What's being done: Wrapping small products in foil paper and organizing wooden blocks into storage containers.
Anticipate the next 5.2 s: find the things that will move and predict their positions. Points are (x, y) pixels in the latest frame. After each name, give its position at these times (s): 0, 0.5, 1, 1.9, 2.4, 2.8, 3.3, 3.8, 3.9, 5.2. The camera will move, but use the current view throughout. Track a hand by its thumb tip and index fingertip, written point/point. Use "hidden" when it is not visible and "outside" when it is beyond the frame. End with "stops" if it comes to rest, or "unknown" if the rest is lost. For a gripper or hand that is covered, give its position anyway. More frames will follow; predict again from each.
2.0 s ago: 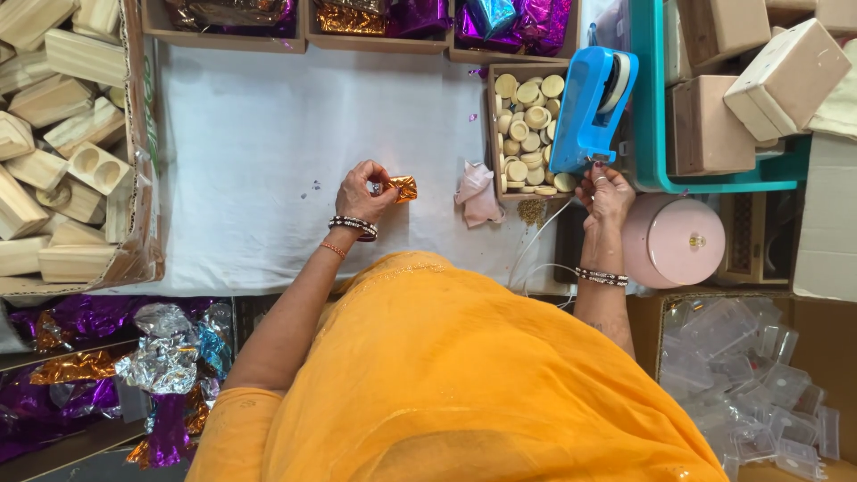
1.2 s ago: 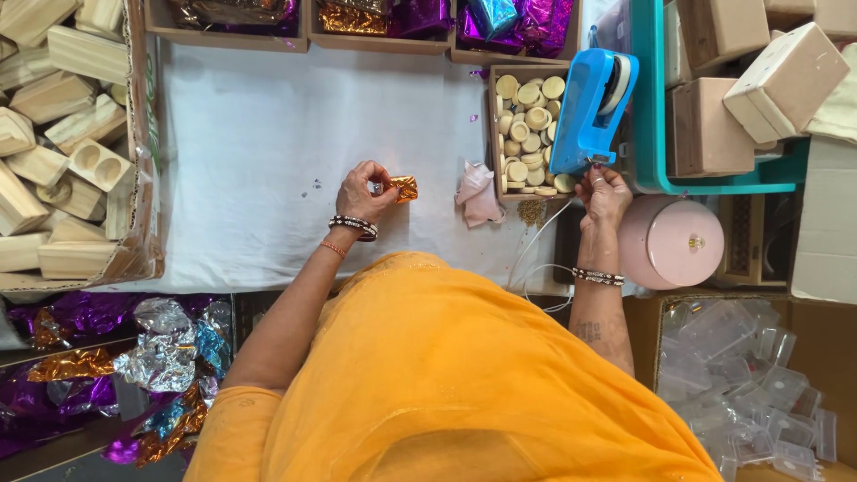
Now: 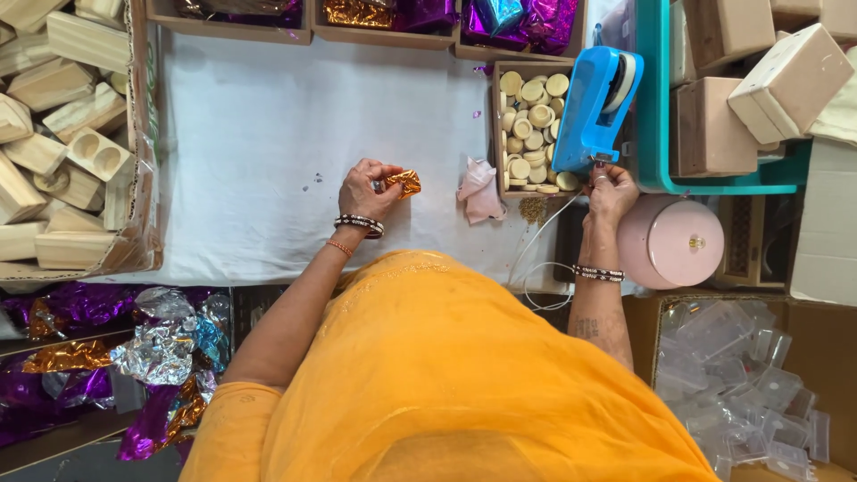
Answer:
orange foil-wrapped block: (402, 183) (401, 183) (399, 183) (405, 185) (399, 181) (398, 181) (400, 182) (400, 186) (397, 189) (380, 183)
left hand: (398, 184)/(399, 173) (397, 184)/(398, 173) (401, 186)/(399, 175) (403, 191)/(405, 180) (399, 188)/(400, 178) (398, 187)/(400, 175) (397, 187)/(398, 177) (398, 191)/(396, 179) (409, 206)/(395, 179) (350, 175)/(359, 180)
right hand: (598, 161)/(600, 166) (582, 175)/(583, 177) (417, 185)/(416, 183) (411, 185)/(414, 186) (409, 181)/(421, 181) (408, 178)/(419, 179) (410, 188)/(418, 181) (430, 199)/(438, 182) (430, 200)/(438, 183) (395, 225)/(404, 171)

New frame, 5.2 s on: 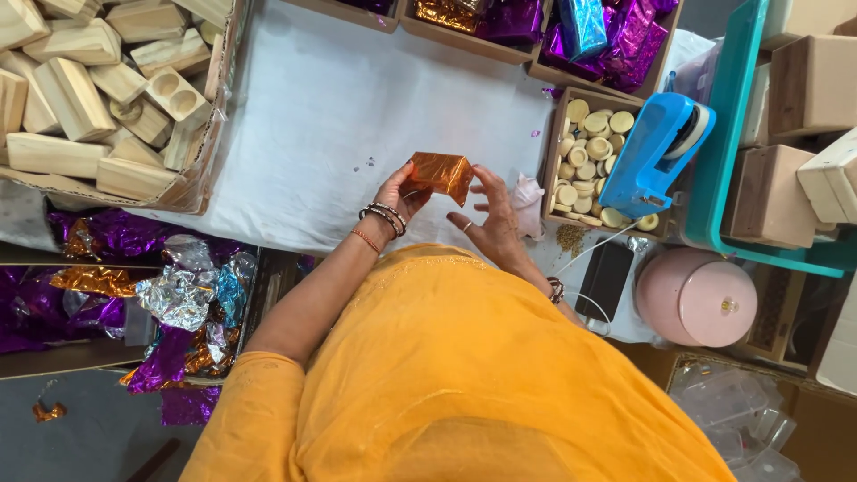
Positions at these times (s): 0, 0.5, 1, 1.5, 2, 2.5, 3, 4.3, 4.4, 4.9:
orange foil-wrapped block: (439, 175) (450, 179) (474, 180) (509, 67) outside outside outside (488, 178) stops
left hand: (409, 162)/(415, 169) (405, 162)/(425, 189) (395, 169)/(377, 133) (389, 163)/(377, 134) (391, 161)/(379, 133) (391, 161)/(380, 132) (393, 161)/(380, 133) (395, 168)/(381, 140) (395, 172)/(381, 144) (481, 197)/(484, 164)
right hand: (448, 219)/(472, 168) (470, 197)/(490, 153) (495, 184)/(498, 190) (530, 77)/(525, 78) outside outside outside (498, 175)/(504, 159) (489, 188)/(493, 166) (489, 201)/(507, 154)

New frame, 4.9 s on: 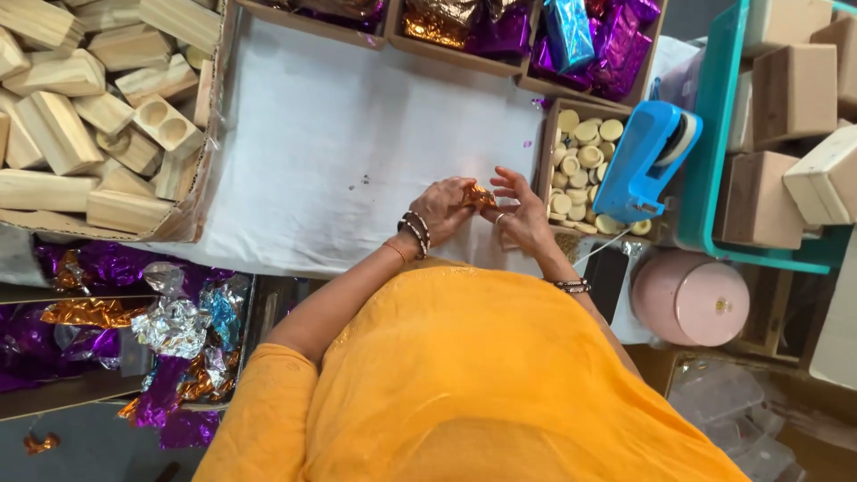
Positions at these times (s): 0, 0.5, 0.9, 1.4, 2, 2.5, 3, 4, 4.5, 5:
orange foil-wrapped block: (477, 198) (471, 191) (481, 185) (482, 179) (473, 180) (469, 181) (468, 176) (465, 177) (464, 172) (456, 174)
left hand: (472, 210)/(474, 178) (477, 203)/(458, 182) (475, 207)/(465, 175) (468, 189)/(458, 160) (461, 183)/(459, 170) (464, 178)/(467, 145) (468, 174)/(469, 169) (459, 176)/(460, 174) (454, 182)/(459, 174) (450, 182)/(451, 177)
right hand: (481, 214)/(496, 168) (491, 205)/(497, 209) (477, 211)/(492, 182) (485, 196)/(500, 171) (483, 198)/(487, 171) (479, 198)/(480, 176) (476, 181)/(482, 169) (466, 185)/(477, 175) (468, 186)/(472, 178) (463, 203)/(461, 175)

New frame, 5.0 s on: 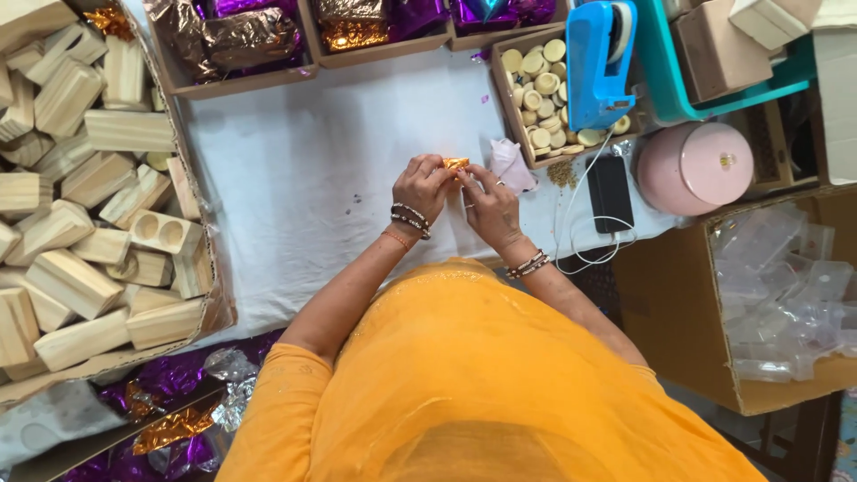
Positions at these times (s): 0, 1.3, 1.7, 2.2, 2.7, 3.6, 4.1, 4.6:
left hand: (451, 178)/(450, 172) (440, 182)/(442, 176) (440, 182)/(441, 178) (436, 183)/(444, 177) (433, 183)/(445, 175) (451, 175)/(456, 170) stops
right hand: (472, 192)/(459, 167) (628, 84)/(624, 91) (623, 99)/(624, 100) (620, 110)/(625, 112) (619, 113)/(624, 115) (475, 170)/(475, 168) (467, 166)/(468, 167) (465, 170)/(467, 171)

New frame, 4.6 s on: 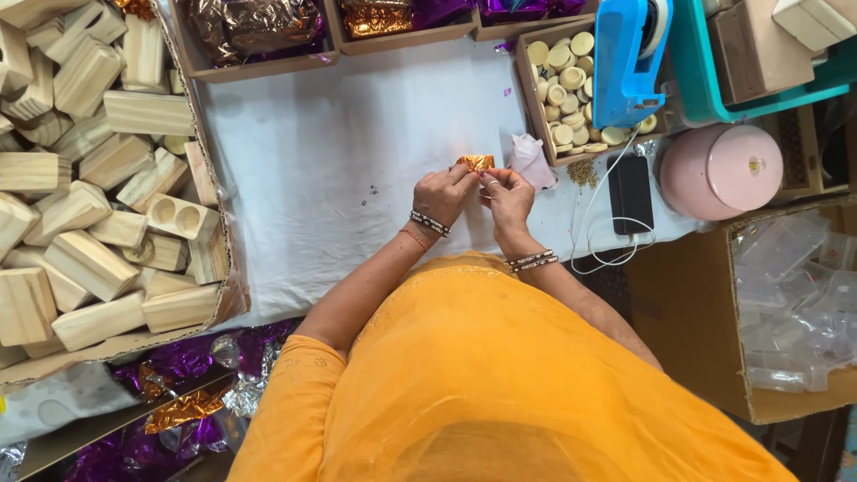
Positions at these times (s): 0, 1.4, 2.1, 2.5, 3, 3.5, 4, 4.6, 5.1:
orange foil-wrapped block: (474, 165) (470, 172) (452, 175) (436, 172) (424, 186) (457, 71) outside stops
pale pink cloth: (532, 161) (532, 161) (532, 161) (532, 161) (532, 161) (532, 161) (532, 161) (537, 160) (487, 184)
left hand: (469, 180)/(472, 176) (466, 191)/(474, 182) (420, 189)/(403, 163) (401, 173)/(411, 169) (389, 173)/(403, 186) (386, 184)/(362, 151) (387, 186)/(366, 154) stops
right hand: (484, 174)/(486, 174) (481, 193)/(482, 158) (474, 172)/(479, 159) (484, 171)/(477, 156) (454, 202)/(448, 168) (485, 72)/(481, 76) outside (536, 181)/(543, 158) (499, 197)/(499, 176)

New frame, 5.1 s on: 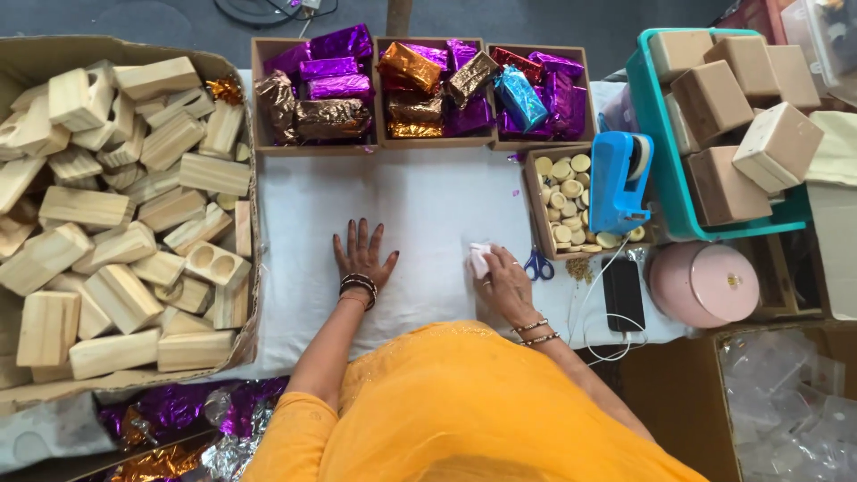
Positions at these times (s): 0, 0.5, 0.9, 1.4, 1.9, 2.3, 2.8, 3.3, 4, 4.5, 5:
pale pink cloth: (481, 260) (460, 267) (457, 269) (464, 273) (462, 269) (464, 272) (469, 273) (437, 267) (405, 300) (394, 300) (384, 301)
two-hole wooden block with swivel lid: (217, 265) (217, 265) (217, 265) (216, 259) (163, 245) (224, 259) (419, 290) (411, 298) (410, 290) (397, 303) (384, 294)
left hand: (395, 254)/(379, 224) (331, 324)/(317, 298) (243, 388)/(228, 380) (215, 263)/(197, 254) (162, 246)/(160, 242) (156, 293)/(175, 264) (428, 313)/(428, 300) (357, 290)/(356, 289) (354, 283)/(356, 282) (376, 259)/(410, 265) (379, 262)/(383, 252)
right hand: (488, 274)/(489, 256) (461, 281)/(460, 262) (466, 279)/(462, 260) (470, 281)/(468, 262) (470, 283)/(466, 260) (466, 281)/(468, 262) (475, 287)/(472, 264) (443, 277)/(438, 262) (412, 321)/(403, 290) (398, 311)/(391, 292) (403, 323)/(388, 314)

